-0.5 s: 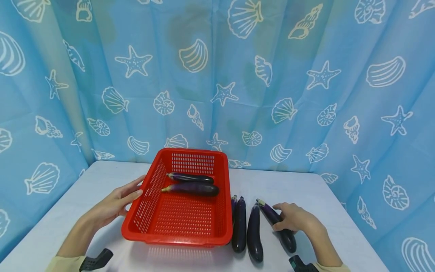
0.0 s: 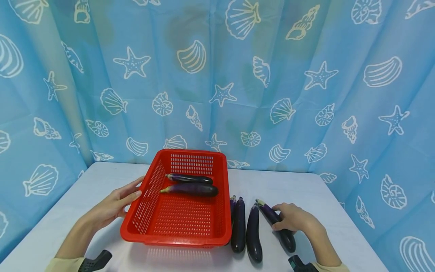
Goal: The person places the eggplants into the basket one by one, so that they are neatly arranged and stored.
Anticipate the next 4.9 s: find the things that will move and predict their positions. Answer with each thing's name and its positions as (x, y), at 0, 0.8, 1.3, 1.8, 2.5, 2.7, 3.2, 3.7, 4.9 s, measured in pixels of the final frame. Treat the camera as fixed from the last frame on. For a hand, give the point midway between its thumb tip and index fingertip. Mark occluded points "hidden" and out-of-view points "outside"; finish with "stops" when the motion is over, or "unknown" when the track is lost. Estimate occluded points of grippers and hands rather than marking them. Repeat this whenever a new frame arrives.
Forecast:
purple eggplant with pale green stem: (279, 226) (279, 225) (279, 221) (280, 218) (277, 209) (278, 209) (274, 203) (268, 197) (244, 188)
right hand: (273, 216) (274, 215) (275, 212) (275, 210) (273, 203) (273, 202) (270, 197) (264, 191) (241, 185)

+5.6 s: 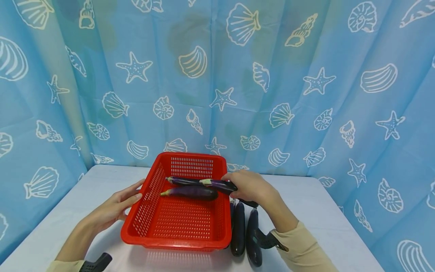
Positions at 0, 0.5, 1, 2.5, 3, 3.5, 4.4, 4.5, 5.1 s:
purple eggplant with pale green stem: (230, 189) (220, 189) (205, 189) (188, 199) stops
right hand: (229, 189) (220, 187) (207, 188) (190, 196) (191, 194) (192, 191) (203, 183) (204, 182) (216, 182)

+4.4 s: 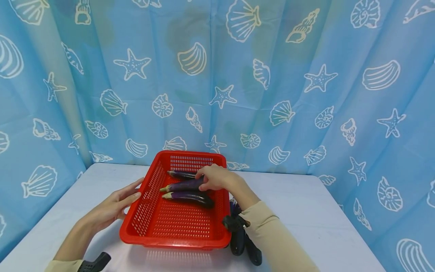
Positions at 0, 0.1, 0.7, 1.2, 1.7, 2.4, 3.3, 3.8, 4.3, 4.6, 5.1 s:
plump dark purple eggplant: (251, 245) (251, 245) (251, 245) (251, 245) (251, 245) (251, 245) (254, 236) (254, 237) (260, 233) (263, 227) (264, 227)
right hand: (202, 182) (204, 181) (216, 181) (226, 184) (236, 192) (246, 203) (256, 214) (256, 220) (258, 215) (260, 212) (260, 216)

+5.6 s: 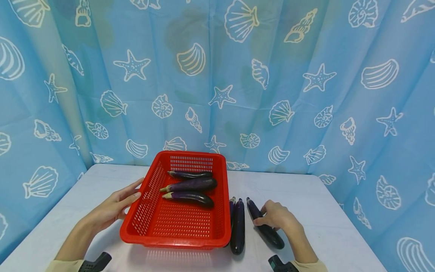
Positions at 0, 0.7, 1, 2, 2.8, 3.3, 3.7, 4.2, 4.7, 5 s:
plump dark purple eggplant: (263, 225) (267, 221) (268, 219) (270, 211) (268, 199) (266, 193) (262, 189) (252, 184) (238, 183) (229, 183)
right hand: (261, 216) (264, 212) (265, 210) (265, 203) (264, 192) (263, 187) (259, 182) (249, 178) (235, 179) (228, 180)

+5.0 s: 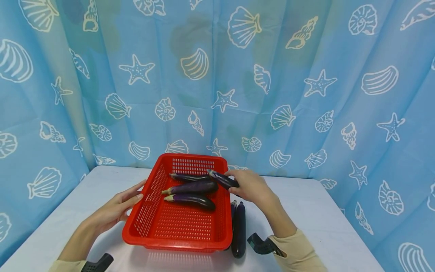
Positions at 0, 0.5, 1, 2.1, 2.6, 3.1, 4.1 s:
plump dark purple eggplant: (230, 185) (218, 185) (207, 187) (191, 197) (188, 198) (189, 200) (190, 209)
right hand: (229, 182) (218, 183) (207, 185) (191, 196) (188, 198) (188, 198) (190, 200)

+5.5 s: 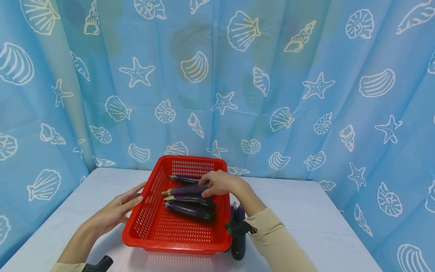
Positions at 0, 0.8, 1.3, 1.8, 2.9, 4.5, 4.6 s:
straight dark purple eggplant: (239, 232) (239, 232) (239, 232) (239, 232) (240, 231) (255, 229) (255, 229)
right hand: (205, 189) (221, 188) (232, 193) (238, 201) (242, 212) (253, 217) (253, 217)

